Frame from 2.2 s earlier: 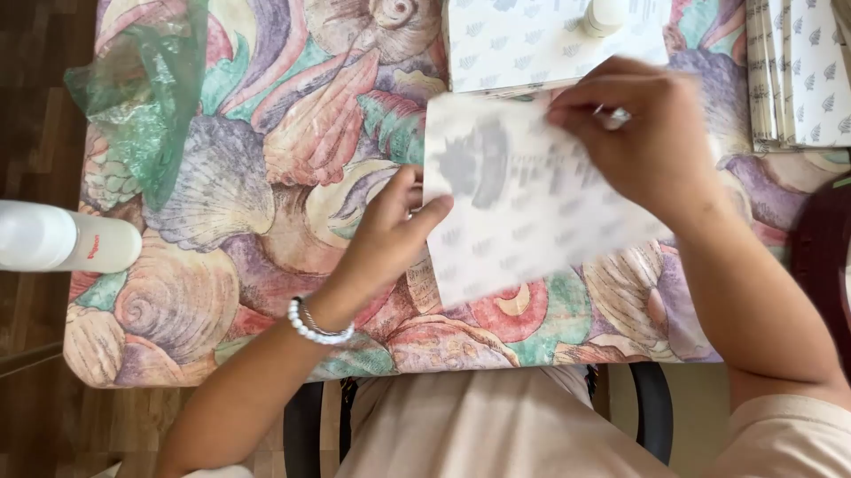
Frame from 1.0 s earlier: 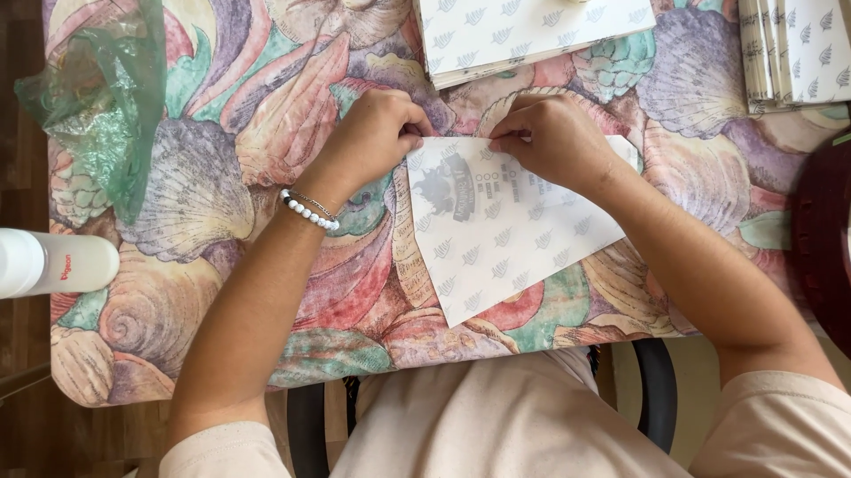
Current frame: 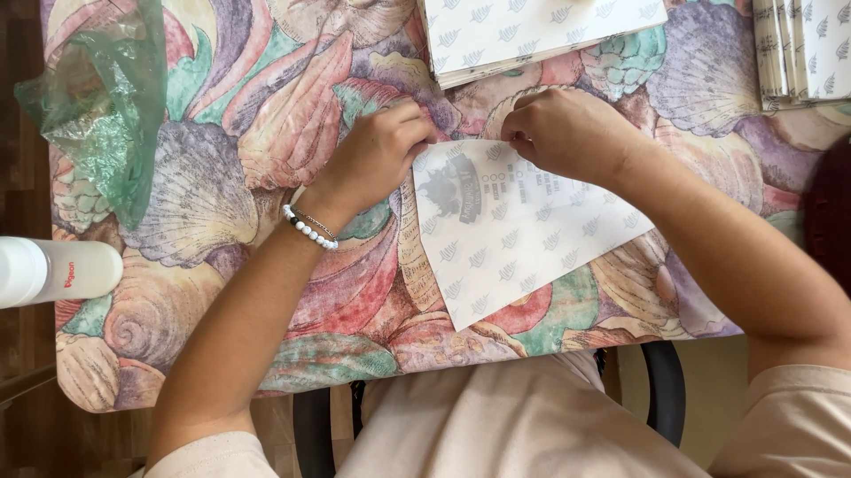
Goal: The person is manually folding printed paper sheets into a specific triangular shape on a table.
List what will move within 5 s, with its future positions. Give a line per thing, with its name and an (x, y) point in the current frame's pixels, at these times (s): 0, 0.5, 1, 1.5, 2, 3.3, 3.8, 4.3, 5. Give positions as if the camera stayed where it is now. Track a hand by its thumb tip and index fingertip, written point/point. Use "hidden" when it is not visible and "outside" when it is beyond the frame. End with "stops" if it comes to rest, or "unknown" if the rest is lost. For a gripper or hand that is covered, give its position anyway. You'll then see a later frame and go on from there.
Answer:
white printed paper sheet: (519, 219) (523, 221) (519, 220) (522, 198) (551, 130) (508, 148) (496, 145) (526, 247) (513, 242)
left hand: (433, 148)/(436, 142) (428, 143)/(432, 151) (434, 145)/(436, 154) (439, 153)/(406, 74) (455, 124)/(443, 87) (424, 138)/(416, 133) (410, 146)/(419, 148) (441, 220)/(394, 157) (422, 161)/(424, 164)
right hand: (515, 135)/(512, 143) (524, 149)/(512, 149) (508, 153)/(520, 157) (545, 121)/(516, 119) (636, 154)/(736, 15) (561, 118)/(570, 82) (551, 88)/(556, 88) (517, 175)/(511, 174) (504, 169)/(498, 170)

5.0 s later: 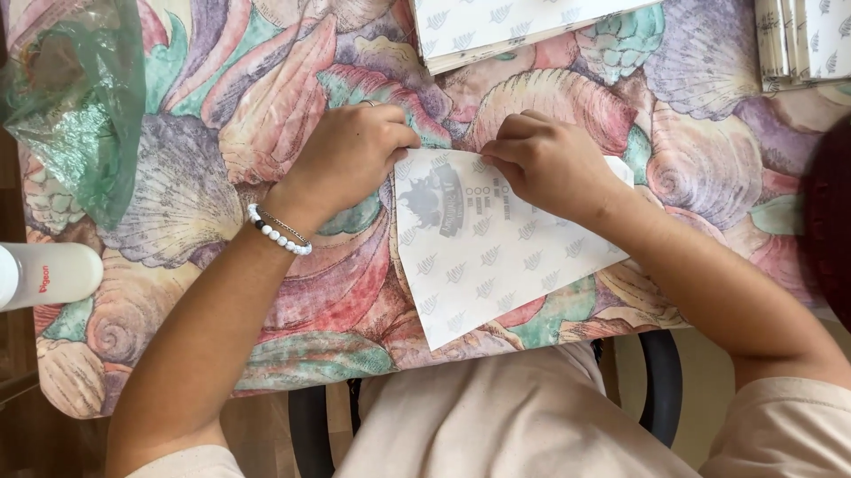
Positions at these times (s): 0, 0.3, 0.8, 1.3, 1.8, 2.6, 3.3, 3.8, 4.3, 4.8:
left hand: (406, 151)/(408, 154) (407, 148)/(405, 153) (417, 149)/(413, 162) (414, 159)/(409, 166) (406, 155)/(409, 163) (427, 189)/(454, 159) (435, 188)/(464, 150) (432, 180)/(459, 151) (435, 188)/(466, 152) (451, 196)/(470, 154)
right hand: (492, 157)/(486, 158) (490, 155)/(492, 159) (504, 161)/(498, 166) (501, 165)/(481, 165) (500, 163)/(464, 165) (548, 161)/(535, 172) (600, 158)/(589, 157) (604, 167)/(586, 161) (601, 168)/(587, 155) (572, 165)/(568, 157)

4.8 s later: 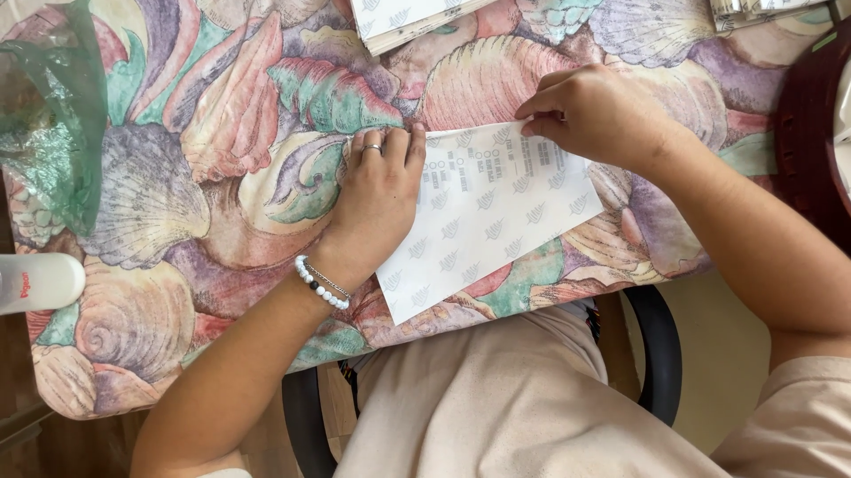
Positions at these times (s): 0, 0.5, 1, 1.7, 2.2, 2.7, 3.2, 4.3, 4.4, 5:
left hand: (405, 170)/(419, 127) (410, 169)/(425, 129) (407, 166)/(426, 126) (411, 170)/(431, 127) (407, 173)/(438, 122) (408, 174)/(434, 130) (407, 170)/(443, 131) (411, 168)/(452, 131) stops
right hand: (522, 127)/(519, 120) (545, 115)/(532, 114) (553, 123)/(549, 118) (549, 129)/(547, 129) (569, 131)/(570, 155) (561, 128)/(565, 149) (557, 136)/(487, 125) (560, 129)/(474, 127) (562, 133)/(495, 127) (580, 145)/(564, 140)

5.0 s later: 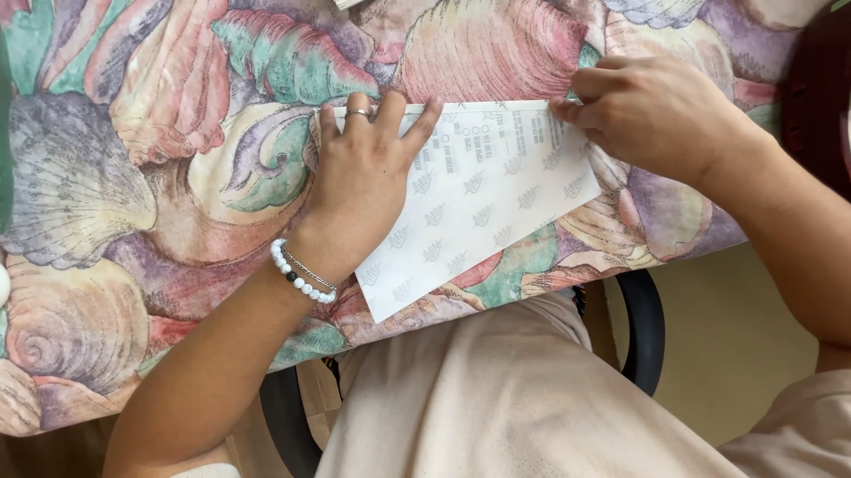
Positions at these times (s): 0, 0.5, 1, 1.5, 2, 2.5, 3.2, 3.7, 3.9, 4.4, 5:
white printed paper sheet: (457, 189) (454, 189) (454, 193) (461, 194) (451, 197) (453, 193) (457, 193) (456, 194) (464, 202) outside (427, 11)
left hand: (386, 148)/(435, 101) (391, 153)/(438, 101) (359, 149)/(410, 105) (349, 154)/(375, 102) (347, 153)/(374, 108) (365, 142)/(400, 113) (350, 124)/(389, 105) (488, 148)/(469, 79) (479, 141)/(463, 100) (367, 23)/outside (345, 74)/(358, 34)
right hand: (577, 122)/(559, 116) (527, 122)/(486, 79) (454, 155)/(448, 100) (600, 138)/(591, 106) (426, 144)/(417, 92) (437, 146)/(433, 114) (587, 113)/(580, 89) (633, 88)/(629, 49) (638, 84)/(631, 45) (584, 27)/outside (540, 51)/(559, 5)

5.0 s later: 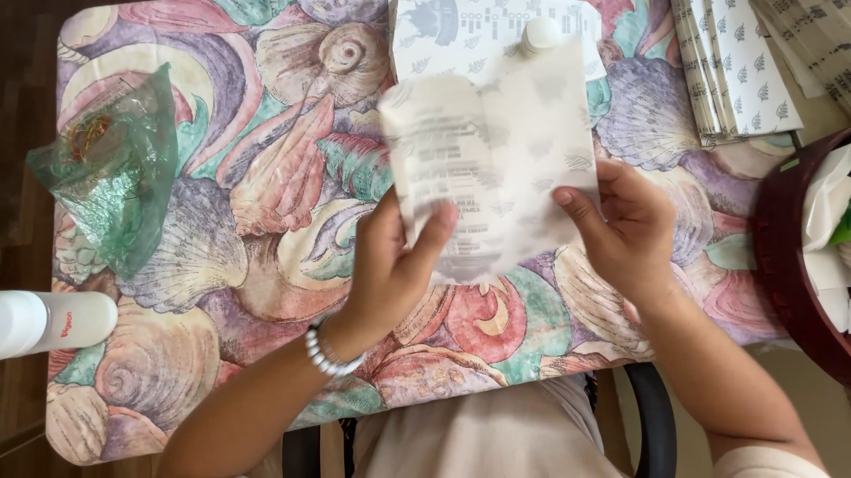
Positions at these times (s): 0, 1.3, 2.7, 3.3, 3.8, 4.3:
white printed paper sheet: (492, 170) (537, 237) (549, 249) (543, 250) (533, 251) (533, 251)
left hand: (453, 214)/(455, 187) (422, 230)/(430, 215) (429, 279)/(440, 281) (437, 292)/(447, 290) stops
right hand: (561, 193)/(575, 166) (528, 190)/(518, 193) (484, 325)/(484, 301) (501, 288)/(497, 289) (562, 278)/(549, 280) (603, 271)/(589, 269)

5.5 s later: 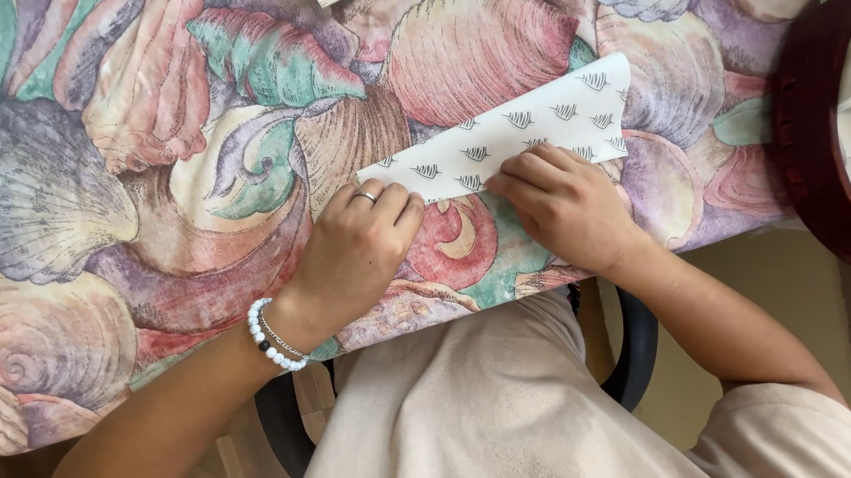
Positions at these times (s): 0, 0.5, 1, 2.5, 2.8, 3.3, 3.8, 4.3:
right hand: (509, 183)/(491, 182) (550, 169)/(544, 174) (544, 175)/(546, 175) (594, 160)/(588, 155) (562, 171)/(563, 163) (477, 193)/(463, 190) (506, 185)/(492, 181) (532, 180)/(527, 173)

